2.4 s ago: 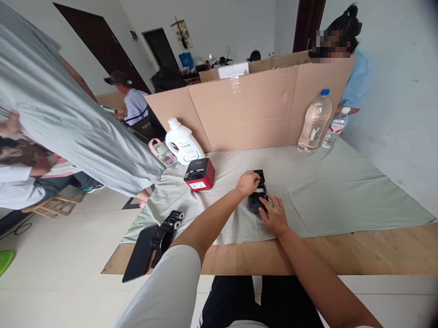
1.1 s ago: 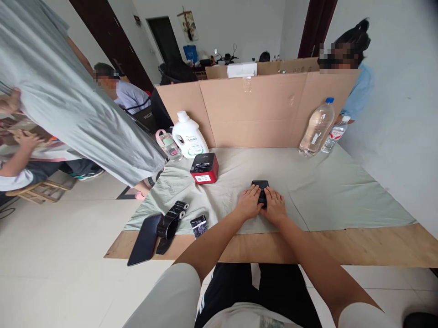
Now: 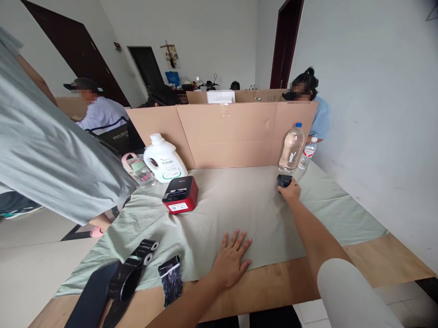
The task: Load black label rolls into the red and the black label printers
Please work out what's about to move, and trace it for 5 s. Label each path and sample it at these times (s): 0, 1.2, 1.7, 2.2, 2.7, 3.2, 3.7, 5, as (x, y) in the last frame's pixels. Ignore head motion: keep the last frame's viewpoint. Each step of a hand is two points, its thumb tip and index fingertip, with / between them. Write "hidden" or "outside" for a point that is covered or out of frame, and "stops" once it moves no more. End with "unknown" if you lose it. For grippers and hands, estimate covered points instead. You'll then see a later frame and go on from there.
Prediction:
black label printer: (284, 181) (292, 187) stops
red label printer with black lid: (181, 195) (182, 195) (234, 212) (245, 222) stops
long crinkled black label roll: hidden hidden hidden hidden hidden hidden (244, 215) (237, 223)
left hand: (250, 262)/(253, 241) (172, 196)/(176, 193) unknown

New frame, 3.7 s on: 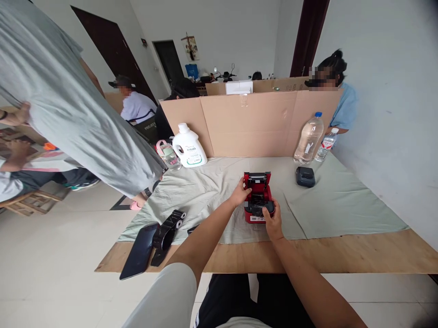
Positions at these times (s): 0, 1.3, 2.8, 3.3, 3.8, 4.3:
long crinkled black label roll: (257, 197) (251, 201) (186, 217) stops
long black label roll: (172, 221) (172, 221) (211, 206) (261, 205) (260, 201) (261, 201)
left hand: (252, 188)/(248, 178) (246, 198)/(251, 192) (208, 201)/(213, 193) (255, 198)/(257, 193) (256, 197)/(256, 191) (255, 197)/(258, 196)
right hand: (266, 209)/(271, 198) (276, 210)/(272, 201) (275, 210)/(272, 201) (274, 210)/(271, 202) (263, 216)/(263, 206) (258, 219)/(262, 207)

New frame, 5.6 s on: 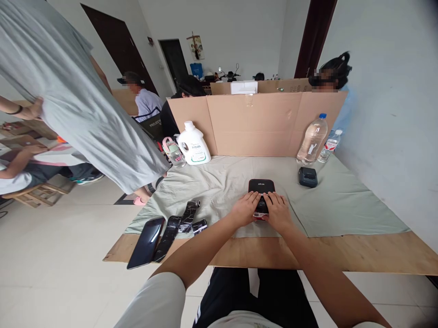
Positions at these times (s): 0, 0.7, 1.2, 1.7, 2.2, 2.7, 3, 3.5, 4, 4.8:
black label printer: (307, 177) (307, 177) (307, 177) (307, 177) (305, 174) (269, 193) (260, 201) (258, 205) stops
red label printer with black lid: (261, 197) (262, 198) (235, 172) (209, 172) stops
left hand: (258, 217)/(263, 196) (260, 216)/(246, 190) (234, 183)/(228, 168) (211, 179)/(207, 173) (267, 214)/(270, 201) (275, 250)/(287, 241) (250, 209)/(251, 205) (250, 205)/(251, 201) (252, 203)/(253, 195) (251, 204)/(254, 194)
right hand: (262, 211)/(262, 194) (261, 215)/(275, 195) (236, 189)/(240, 173) (216, 186)/(218, 172) (297, 179)/(311, 170) (268, 201)/(278, 186) (254, 208)/(266, 196) (259, 211)/(258, 206) (261, 204)/(260, 194) (261, 193)/(262, 191)

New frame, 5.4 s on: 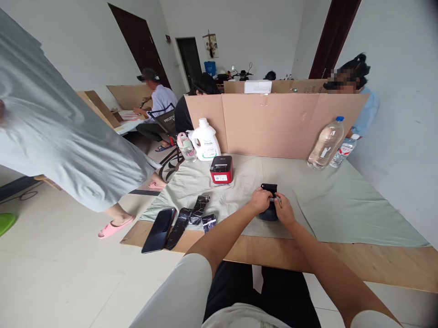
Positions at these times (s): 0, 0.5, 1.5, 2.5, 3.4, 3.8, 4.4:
short black label roll: (271, 199) (260, 205) (231, 220) (195, 232) stops
short crinkled black label roll: (209, 222) (209, 222) (209, 222) (221, 225) (272, 198) (272, 198) (268, 203)
left hand: (269, 198)/(272, 198) (272, 203)/(273, 200) (231, 214)/(233, 210) (218, 220)/(220, 214) (269, 200)/(269, 196) (272, 199)/(269, 198) (262, 187)/(267, 179)
right hand: (275, 199)/(274, 194) (262, 216)/(277, 197) (262, 216)/(276, 198) (262, 216)/(276, 198) (261, 217)/(276, 198) (262, 216)/(277, 197) (273, 212)/(269, 210)

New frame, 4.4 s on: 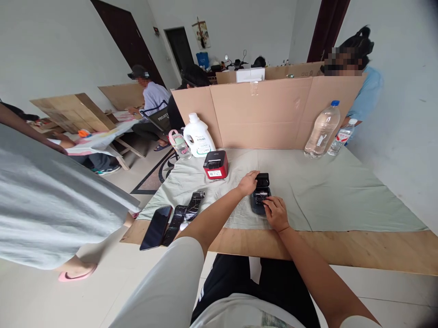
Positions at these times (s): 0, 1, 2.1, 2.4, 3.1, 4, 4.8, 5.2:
black label printer: (261, 196) (263, 198) (307, 170) (312, 170) stops
red label printer with black lid: (216, 165) (216, 165) (216, 165) (216, 165) (218, 165) (264, 197) stops
left hand: (255, 180)/(260, 172) (257, 202)/(263, 194) (261, 219)/(264, 206) (262, 221)/(264, 207) (210, 160)/(213, 160) (253, 199)/(250, 191) (250, 200)/(256, 187) (251, 198)/(256, 183)
right hand: (266, 205)/(263, 202) (257, 209)/(264, 194) (300, 177)/(311, 169) (305, 178)/(318, 169) unknown

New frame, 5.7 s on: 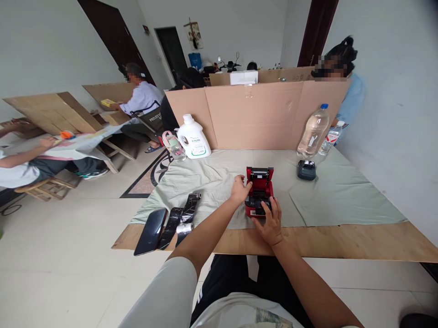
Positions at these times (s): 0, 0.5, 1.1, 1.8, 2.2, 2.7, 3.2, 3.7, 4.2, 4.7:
long black label roll: (259, 196) (259, 198) (254, 193) (206, 210) stops
long black label roll: (170, 228) (170, 228) (170, 228) (170, 228) (170, 228) (167, 228) (210, 213) (256, 197) (260, 194) (259, 193)
left hand: (253, 183)/(249, 175) (266, 193)/(264, 191) (247, 190)/(249, 183) (217, 202)/(216, 196) (251, 178)/(248, 164) (175, 214)/(181, 206) unknown
right hand: (254, 217)/(262, 202) (254, 217)/(267, 202) (254, 217)/(270, 201) (255, 215)/(266, 201) (258, 214)/(265, 202) (258, 214)/(265, 202) (257, 215)/(264, 202) (257, 211)/(263, 196) (264, 207)/(259, 202) (260, 208)/(259, 203)

